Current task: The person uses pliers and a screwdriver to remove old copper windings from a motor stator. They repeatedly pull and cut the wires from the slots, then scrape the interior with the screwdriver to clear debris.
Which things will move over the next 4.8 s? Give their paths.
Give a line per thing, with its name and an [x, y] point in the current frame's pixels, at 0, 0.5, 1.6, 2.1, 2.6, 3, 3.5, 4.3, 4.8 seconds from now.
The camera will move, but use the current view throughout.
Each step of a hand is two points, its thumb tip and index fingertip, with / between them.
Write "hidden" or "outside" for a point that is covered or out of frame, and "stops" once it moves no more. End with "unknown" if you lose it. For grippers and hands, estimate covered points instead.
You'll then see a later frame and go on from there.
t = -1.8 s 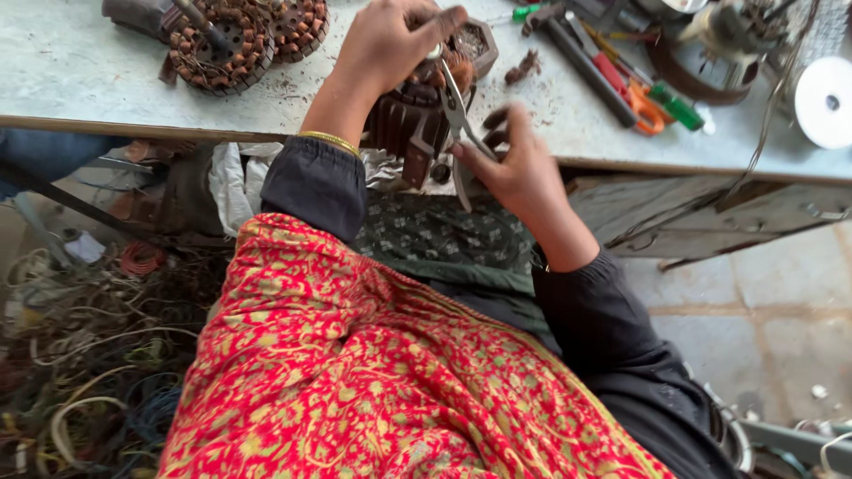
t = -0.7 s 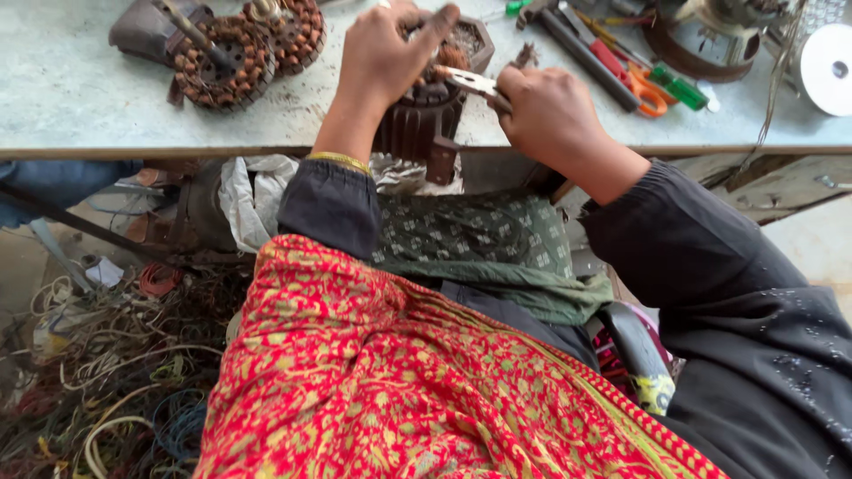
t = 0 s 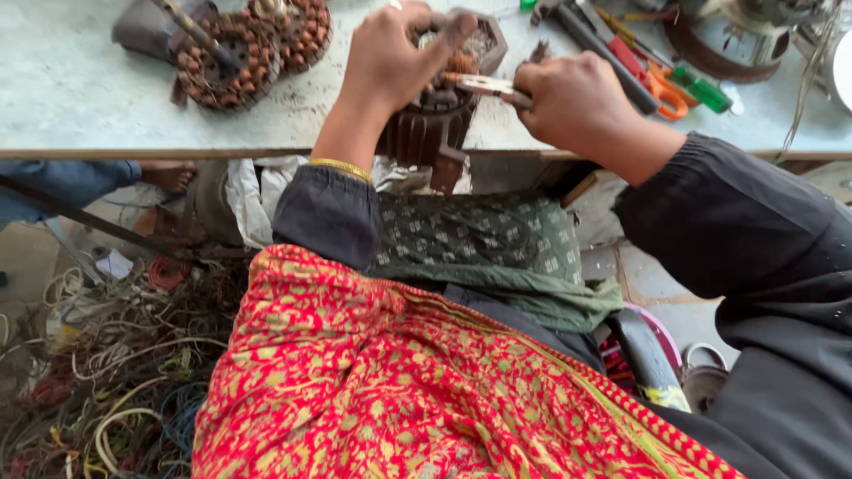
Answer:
long-nose metal pliers: [498, 88] [495, 90] [576, 173] [559, 190] [549, 159] [518, 117] [523, 111] [519, 112] [531, 112]
copper-wound stator with shaft and bearing: [443, 77] [440, 85] [438, 61] [426, 60] [430, 58] [434, 57] [437, 59] [440, 59] [444, 63]
dark finned motor housing: [429, 133] [424, 136] [433, 126] [432, 134] [440, 133] [443, 134] [445, 135] [453, 133] [458, 138]
left hand: [470, 38]/[440, 28] [475, 46]/[449, 50] [468, 54]/[423, 21] [461, 95]/[403, 10] [472, 103]/outside [468, 104]/[420, 9] [470, 107]/[427, 14] [469, 104]/[430, 22] [475, 106]/[439, 27]
right hand: [515, 96]/[531, 94] [506, 106]/[517, 98] [585, 200]/[547, 177] [571, 246]/[544, 194] [569, 221]/[537, 167] [553, 165]/[526, 127] [555, 156]/[523, 121] [550, 148]/[524, 119] [566, 137]/[541, 129]

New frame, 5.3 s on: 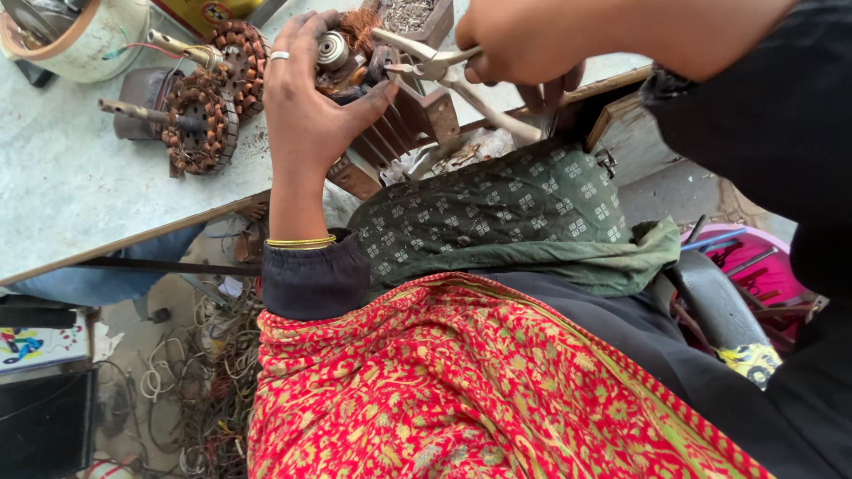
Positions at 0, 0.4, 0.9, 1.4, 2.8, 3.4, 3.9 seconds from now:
long-nose metal pliers: [439, 67] [388, 53] [436, 76] [437, 84] [405, 71] [417, 67] [417, 58]
dark finned motor housing: [394, 130] [386, 132] [390, 131] [385, 137] [382, 130] [379, 129] [376, 117]
left hand: [394, 86]/[331, 20] [390, 88]/[326, 18] [387, 95]/[329, 26] [384, 91]/[324, 25] [385, 86]/[323, 21] [394, 102]/[321, 20] [418, 119]/[280, 56]
right hand: [473, 68]/[480, 67] [484, 76]/[484, 69] [474, 89]/[478, 76] [458, 104]/[472, 84] [450, 96]/[458, 86] [428, 103]/[449, 68] [429, 94]/[456, 68]

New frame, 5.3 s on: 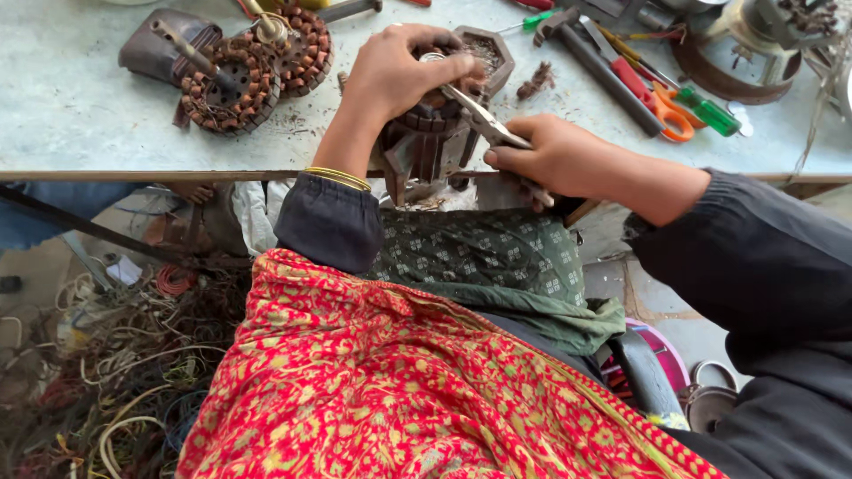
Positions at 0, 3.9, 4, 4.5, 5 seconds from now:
long-nose metal pliers: [490, 128] [496, 105] [488, 110] [489, 116] [489, 106]
copper-wound stator with shaft and bearing: [434, 90] [440, 73] [440, 65] [438, 75] [430, 70]
dark finned motor housing: [426, 146] [436, 137] [429, 134] [429, 136] [424, 127]
left hand: [471, 64]/[450, 44] [477, 107]/[444, 44] [473, 95]/[442, 41] [461, 63]/[436, 45] [455, 59]/[432, 41]
right hand: [489, 162]/[504, 169] [514, 140]/[496, 147] [512, 147]/[487, 154] [496, 146]/[510, 137] [489, 140]/[502, 134]

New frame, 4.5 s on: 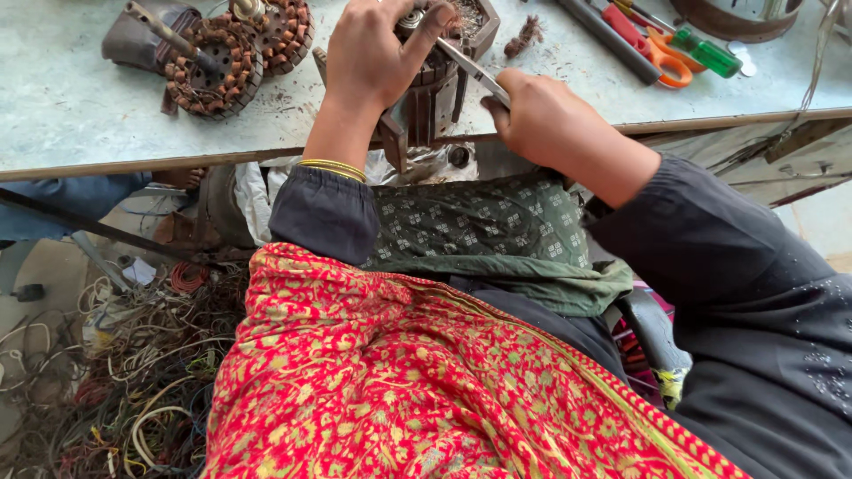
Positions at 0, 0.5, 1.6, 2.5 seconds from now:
long-nose metal pliers: [485, 80] [483, 70] [530, 34] [533, 20]
copper-wound stator with shaft and bearing: [426, 37] [417, 32] [473, 5] outside
dark finned motor housing: [421, 106] [414, 97] [454, 68] [454, 63]
left hand: [450, 20]/[422, 3] [444, 17]/outside outside outside
right hand: [493, 112]/[508, 102] [485, 107]/[499, 99] [526, 65]/[537, 70] [525, 51]/[545, 57]

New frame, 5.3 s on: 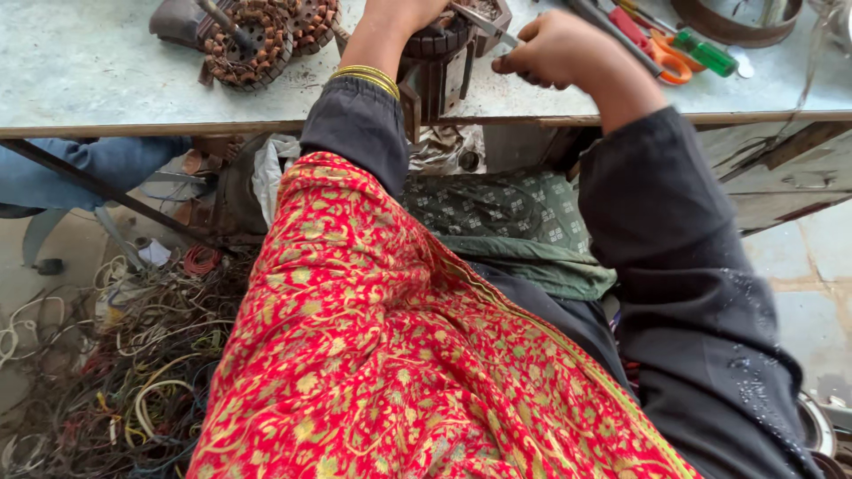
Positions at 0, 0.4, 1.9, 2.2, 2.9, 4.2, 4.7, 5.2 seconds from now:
long-nose metal pliers: [503, 36] [499, 39] [507, 55] [492, 71] [488, 74] [564, 162] [550, 172] [541, 88]
copper-wound stator with shaft and bearing: hidden [435, 30] hidden hidden [439, 22] [391, 5] [385, 6] [410, 14]
right hand: [501, 65]/[522, 68] [496, 73]/[516, 66] [520, 67]/[533, 65] [504, 91]/[518, 73] [506, 90]/[493, 106] [575, 179]/[547, 171] [559, 186]/[534, 179] [533, 113]/[518, 98]

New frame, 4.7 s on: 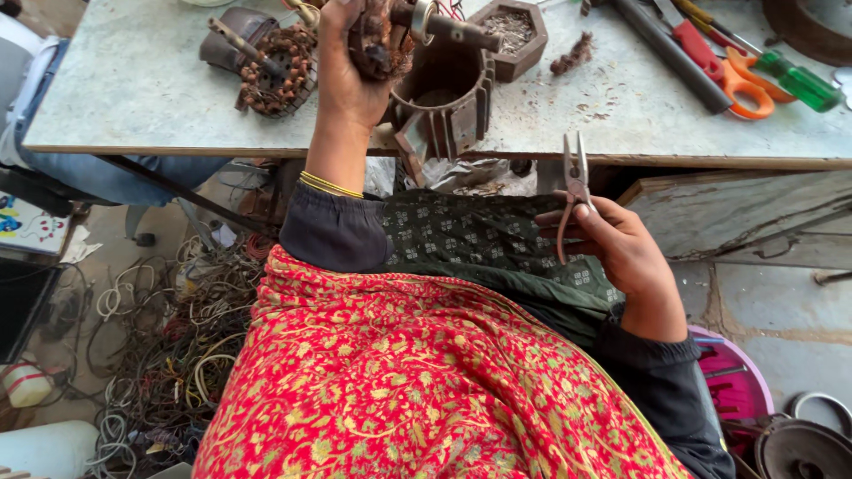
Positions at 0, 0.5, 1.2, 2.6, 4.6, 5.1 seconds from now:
long-nose metal pliers: [576, 190] [552, 104] hidden [618, 92] [600, 93] [600, 93]
copper-wound stator with shaft and bearing: [383, 32] [408, 38] [431, 41] [430, 51] hidden hidden
long green-handled screwdriver: [727, 36] [727, 36] [727, 36] [727, 36] [556, 171] [553, 169]
left hand: [348, 2]/outside [412, 35]/outside [426, 95]/outside [433, 18]/[429, 2] unknown
right hand: [584, 207]/[561, 197] [546, 133]/[535, 114] outside [622, 116]/[638, 90] [635, 256]/[644, 219] [629, 257]/[638, 218]

